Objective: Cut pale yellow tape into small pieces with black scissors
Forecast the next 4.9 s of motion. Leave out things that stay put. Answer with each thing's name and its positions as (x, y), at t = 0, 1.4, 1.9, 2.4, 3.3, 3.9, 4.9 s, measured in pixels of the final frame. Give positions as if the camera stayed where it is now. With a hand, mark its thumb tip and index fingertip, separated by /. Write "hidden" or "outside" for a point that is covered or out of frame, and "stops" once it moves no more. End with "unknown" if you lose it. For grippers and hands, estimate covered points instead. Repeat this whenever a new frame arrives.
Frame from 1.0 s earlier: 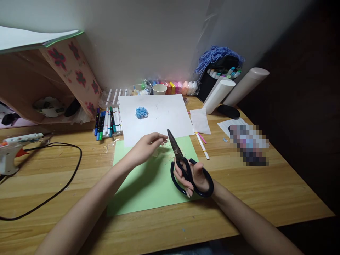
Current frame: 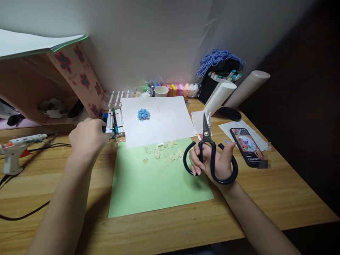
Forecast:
black scissors: (207, 143) (216, 146) (208, 144) (214, 145) stops
pale yellow tape pieces: (166, 153) (166, 153) (166, 153) (167, 157) (169, 156) (184, 146) (215, 123)
left hand: (114, 128)/(108, 127) (150, 168)/(156, 158) (154, 167)/(158, 153) (155, 159)/(158, 149) (168, 159)/(168, 154) (181, 144)/(183, 146) (175, 146)/(175, 143)
right hand: (237, 140)/(199, 155) (213, 149)/(221, 154) (204, 151)/(207, 148) (176, 157)/(172, 150) (172, 158)/(169, 152) (187, 145)/(187, 144) (208, 142)/(207, 142)

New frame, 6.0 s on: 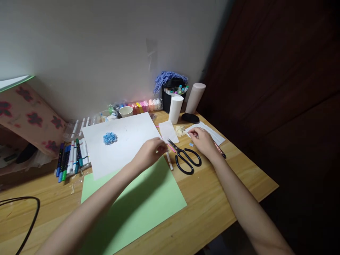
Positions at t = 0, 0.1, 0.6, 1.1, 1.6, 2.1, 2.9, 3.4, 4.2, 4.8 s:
white sheet with blue flower: (122, 140) (122, 140) (122, 140) (122, 140) (122, 140) (125, 147) (85, 208) (129, 187) (118, 207) (99, 161)
white marker with yellow tip: (169, 160) (169, 160) (169, 160) (169, 160) (169, 160) (164, 154) (160, 143) (155, 151) (145, 137) (137, 136)
left hand: (165, 148)/(167, 150) (176, 134)/(176, 134) (145, 149)/(147, 150) (119, 159)/(121, 158) (101, 153)/(87, 148) (93, 152)/(89, 150) (3, 233)/(9, 228) (83, 195)/(87, 194) (66, 209)/(69, 212) (25, 188)/(45, 186)
right hand: (191, 133)/(188, 133) (192, 134)/(189, 135) (164, 159)/(163, 159) (156, 161)/(155, 163) (179, 136)/(180, 139) (167, 155)/(168, 156) (156, 145)/(157, 147) (154, 152)/(155, 152) (146, 138)/(146, 138) (132, 143)/(135, 139)

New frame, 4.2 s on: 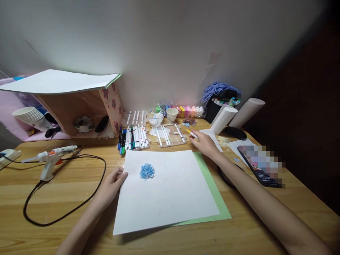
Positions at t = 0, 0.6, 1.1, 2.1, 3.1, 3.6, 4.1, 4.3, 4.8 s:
white sheet with blue flower: (165, 188) (159, 144) (159, 113) stops
white marker with yellow tip: (194, 136) (197, 131) (185, 106) (209, 130) (203, 150) (193, 159) (185, 166) stops
white tissue paper: (212, 137) (212, 137) (212, 137) (209, 141) (173, 169) (173, 169) (171, 167) stops
left hand: (129, 173)/(127, 177) (113, 147)/(117, 151) (118, 154)/(121, 157) (140, 166)/(141, 166) (170, 170)/(172, 167) (171, 179)/(173, 167) (176, 196)/(179, 172) stops
right hand: (191, 138)/(190, 138) (185, 138)/(184, 136) (178, 107)/(177, 108) (204, 131)/(204, 128) (190, 149)/(187, 149) (190, 160)/(190, 157) (184, 172)/(179, 169) (184, 171)/(178, 167) (185, 173)/(180, 171)

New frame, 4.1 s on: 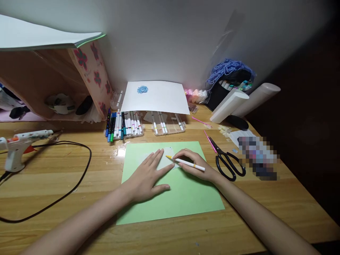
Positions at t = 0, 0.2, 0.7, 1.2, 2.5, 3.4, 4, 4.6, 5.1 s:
white marker with yellow tip: (186, 164) (186, 162) (187, 164) (192, 156) (180, 169) (174, 151) (175, 150) (175, 150) (174, 154)
left hand: (170, 189)/(175, 164) (170, 188)/(175, 164) (170, 189)/(176, 166) (169, 189)/(177, 166) (166, 177)/(160, 160) (164, 174)/(163, 158) (164, 175)/(164, 157) unknown
right hand: (180, 164)/(175, 160) (180, 163)/(174, 158) (182, 165)/(176, 163) (186, 155)/(181, 153) (180, 174)/(172, 167) (176, 153)/(170, 150) (177, 151)/(172, 148) (177, 152)/(172, 148) (176, 155)/(171, 152)

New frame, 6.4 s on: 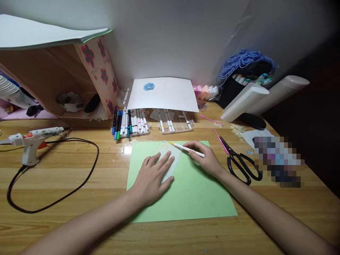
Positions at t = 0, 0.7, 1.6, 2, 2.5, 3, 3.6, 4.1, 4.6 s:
white marker with yellow tip: (187, 149) (189, 150) (190, 154) (191, 159) (195, 154) (195, 160) (198, 157) (201, 153) (201, 156)
right hand: (188, 151)/(184, 148) (191, 151)/(186, 149) (193, 158)/(185, 154) (194, 161)/(187, 159) (198, 158)/(191, 154) (198, 162)/(191, 160) (200, 158)/(194, 156) (202, 154)/(197, 152) (202, 156)/(198, 155)

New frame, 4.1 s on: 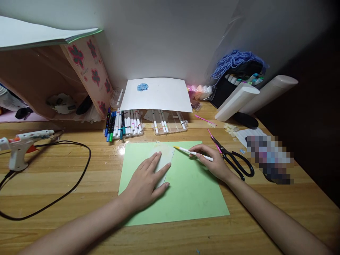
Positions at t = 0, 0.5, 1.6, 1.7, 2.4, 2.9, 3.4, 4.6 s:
white marker with yellow tip: (194, 154) (194, 156) (205, 138) (204, 139) (198, 143) (192, 167) (172, 134) (151, 127)
left hand: (167, 184)/(171, 164) (167, 184)/(171, 164) (182, 123)/(182, 124) (183, 125)/(183, 125) (184, 139)/(185, 140) (177, 168)/(170, 174) (163, 145)/(161, 153) (150, 132)/(152, 131)
right hand: (195, 155)/(190, 153) (195, 156)/(191, 156) (209, 139)/(205, 137) (209, 140)/(205, 138) (206, 144)/(202, 145) (200, 168)/(196, 177) (191, 143)/(187, 136) (157, 132)/(154, 131)

